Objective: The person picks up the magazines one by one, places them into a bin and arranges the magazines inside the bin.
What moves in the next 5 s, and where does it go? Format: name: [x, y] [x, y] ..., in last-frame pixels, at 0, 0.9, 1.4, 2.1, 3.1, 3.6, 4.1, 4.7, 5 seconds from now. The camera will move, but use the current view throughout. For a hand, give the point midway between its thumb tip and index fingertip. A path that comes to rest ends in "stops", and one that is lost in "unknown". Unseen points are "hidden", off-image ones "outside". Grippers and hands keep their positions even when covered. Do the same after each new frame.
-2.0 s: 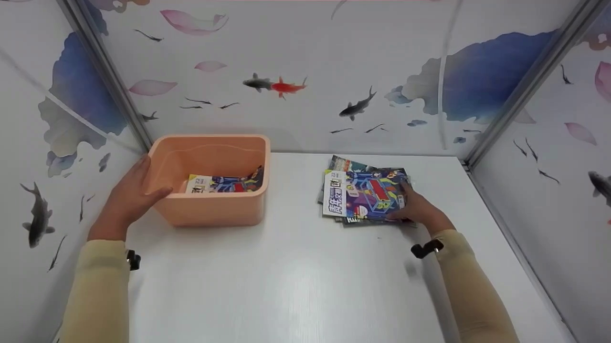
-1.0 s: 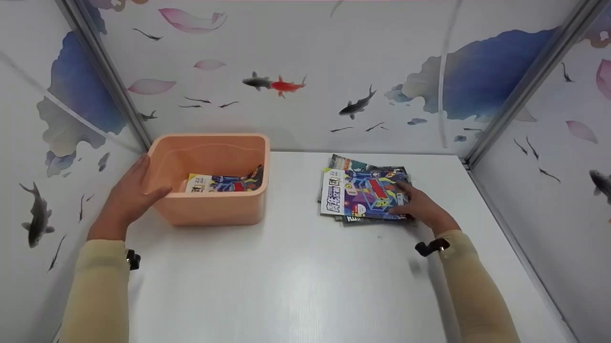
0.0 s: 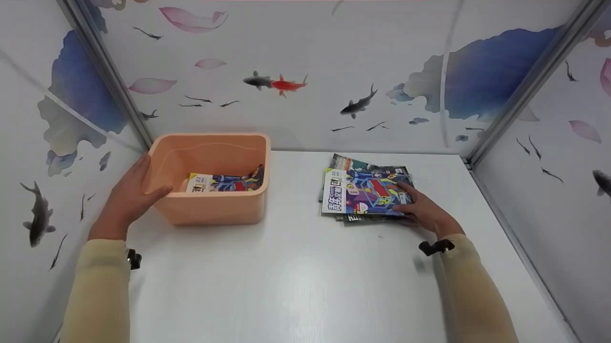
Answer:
colorful blue and purple magazine with white title strip: [365, 192] [366, 190] [366, 187] [369, 182] [370, 169] [365, 166] [357, 160] [346, 153] [341, 152]
right hand: [398, 195] [401, 191] [402, 189] [405, 185] [407, 175] [402, 173] [396, 168] [386, 163] [382, 161]

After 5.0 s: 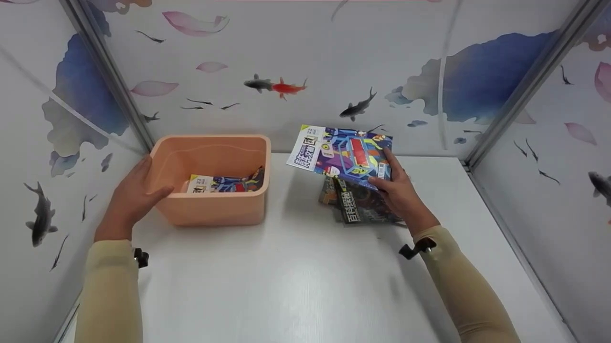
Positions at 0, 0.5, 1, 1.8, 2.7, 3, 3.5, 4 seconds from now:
colorful blue and purple magazine with white title strip: [341, 153] [330, 153] [318, 154] [298, 155] [281, 154] [274, 155] [264, 152] [253, 153]
right hand: [381, 163] [370, 161] [360, 161] [341, 162] [325, 159] [319, 157] [307, 155] [296, 153]

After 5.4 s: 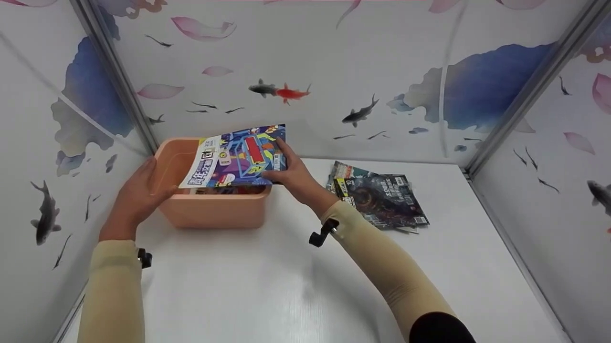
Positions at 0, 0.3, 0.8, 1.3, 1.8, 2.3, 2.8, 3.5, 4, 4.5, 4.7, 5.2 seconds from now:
colorful blue and purple magazine with white title strip: [236, 158] [232, 159] [225, 162] [218, 165] [213, 166] [215, 167] [215, 168] [218, 171] [220, 174] [223, 189] stops
right hand: [274, 156] [269, 155] [259, 156] [249, 158] [243, 159] [242, 159] [240, 160] [237, 163] [233, 160] [233, 162] [233, 162] [253, 163]

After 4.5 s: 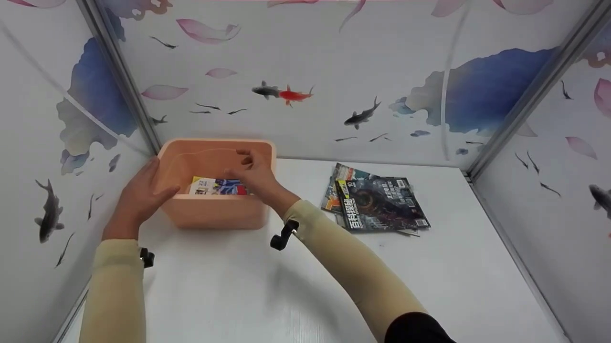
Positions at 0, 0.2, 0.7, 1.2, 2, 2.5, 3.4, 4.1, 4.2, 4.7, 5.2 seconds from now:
right hand: [235, 162] [236, 162] [256, 163] [315, 177] [378, 187] [401, 191] [418, 198] [416, 198] [415, 198] [412, 199] [409, 200]

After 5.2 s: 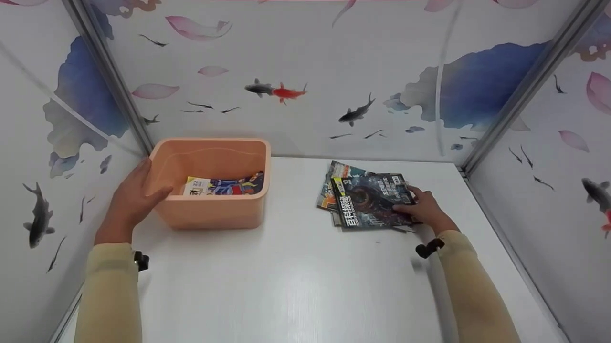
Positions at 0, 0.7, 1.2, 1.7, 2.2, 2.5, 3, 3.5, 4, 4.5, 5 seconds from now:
dark magazine with white title and orange spiral: [374, 200] [374, 201] [375, 200] [376, 200] [376, 202] [376, 203] [374, 203] [374, 198] [373, 193] [372, 190] [373, 185]

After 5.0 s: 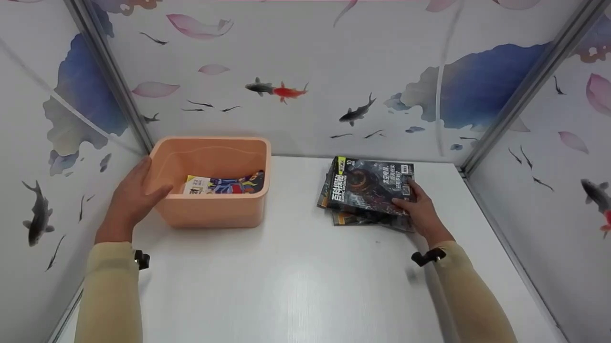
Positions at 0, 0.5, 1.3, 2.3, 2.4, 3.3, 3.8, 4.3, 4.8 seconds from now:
dark magazine with white title and orange spiral: [373, 185] [373, 181] [366, 176] [360, 165] [359, 164] [349, 156] [336, 152] [323, 150] [310, 149]

